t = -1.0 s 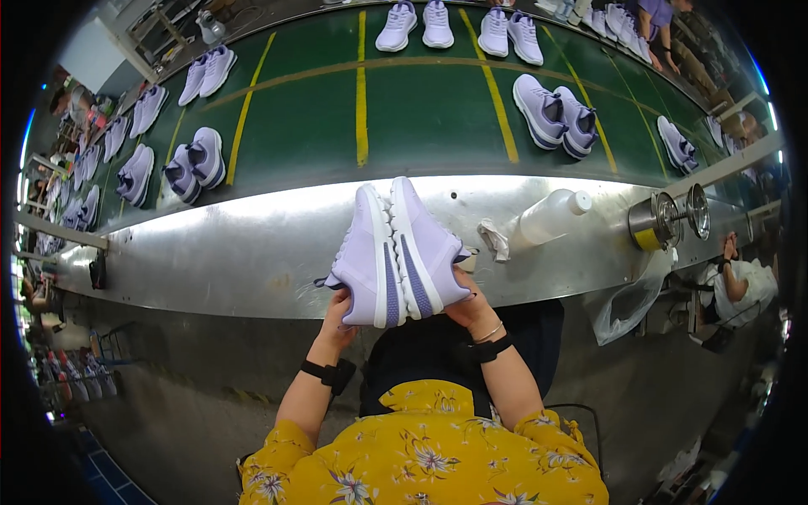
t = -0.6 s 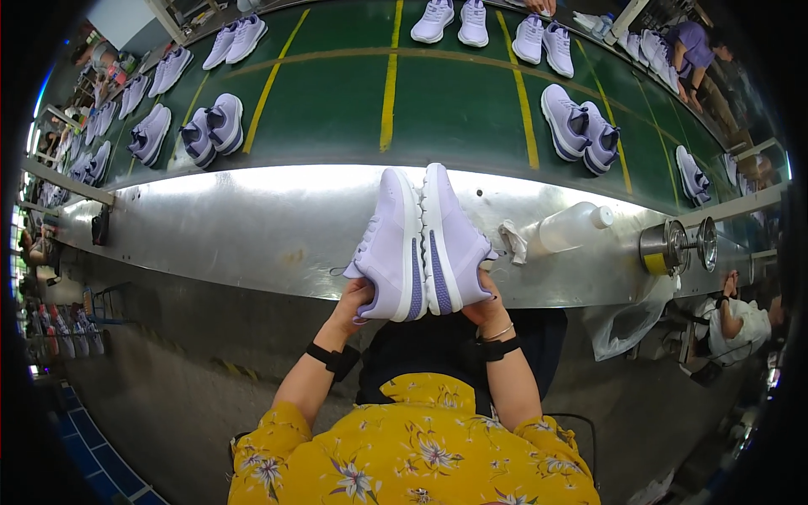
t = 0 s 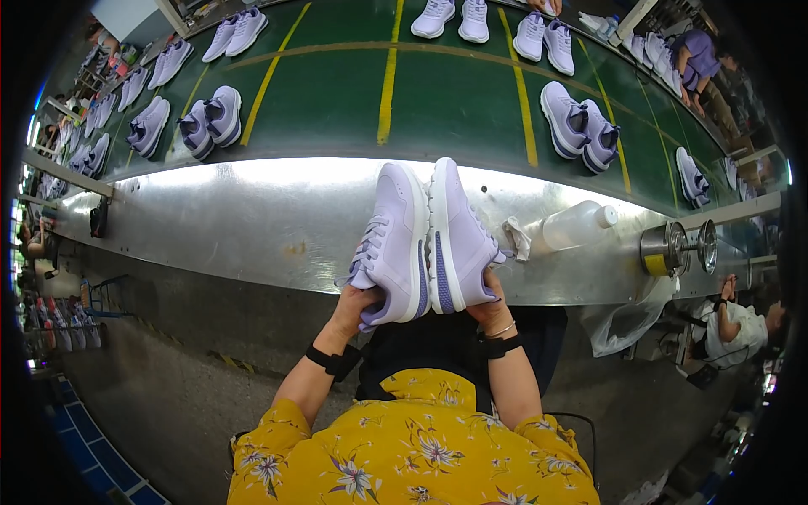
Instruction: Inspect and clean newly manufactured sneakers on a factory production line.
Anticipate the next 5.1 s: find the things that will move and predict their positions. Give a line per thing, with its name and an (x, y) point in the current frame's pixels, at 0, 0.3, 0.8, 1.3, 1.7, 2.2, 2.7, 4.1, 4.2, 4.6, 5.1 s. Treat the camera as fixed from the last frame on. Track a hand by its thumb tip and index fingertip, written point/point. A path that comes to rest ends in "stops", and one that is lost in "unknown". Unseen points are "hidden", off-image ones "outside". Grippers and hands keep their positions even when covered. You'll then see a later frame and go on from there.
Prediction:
lavender sneaker: (395, 246) (373, 245) (451, 261) (452, 258) (450, 256) (453, 255) stops
lavender sneaker: (460, 237) (445, 238) (395, 230) stops
small white cleaning cloth: (518, 239) (518, 239) (518, 234) (504, 215) (479, 233) (484, 214) (480, 202) (485, 218) (485, 203) (483, 199) (480, 198)
left hand: (381, 292)/(384, 260) (361, 297)/(365, 261) (414, 283)/(425, 266) (439, 295)/(425, 247) (446, 293)/(429, 247) (448, 291)/(433, 244) (449, 289)/(435, 243) stops
right hand: (484, 262)/(459, 250) (471, 260)/(456, 244) (511, 233)/(516, 222) (503, 221)/(502, 211) (482, 242)/(482, 233) (486, 221)/(486, 214) (484, 208)/(483, 200) (489, 218)/(490, 212) (487, 211)/(488, 205) (487, 206)/(489, 199) (484, 201)/(486, 196)

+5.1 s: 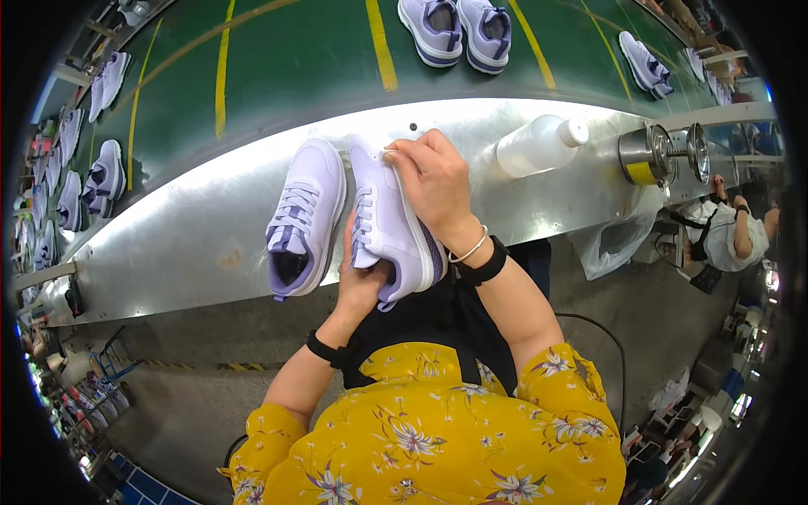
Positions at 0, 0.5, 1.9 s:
lavender sneaker: (386, 220) (395, 221) (417, 258)
small white cleaning cloth: (383, 155) hidden (450, 210)
left hand: (388, 261)/(357, 208) (387, 261)/(366, 212) (374, 288)/(404, 274)
right hand: (393, 154)/(394, 146) (374, 127)/(376, 126) (455, 214)/(452, 207)

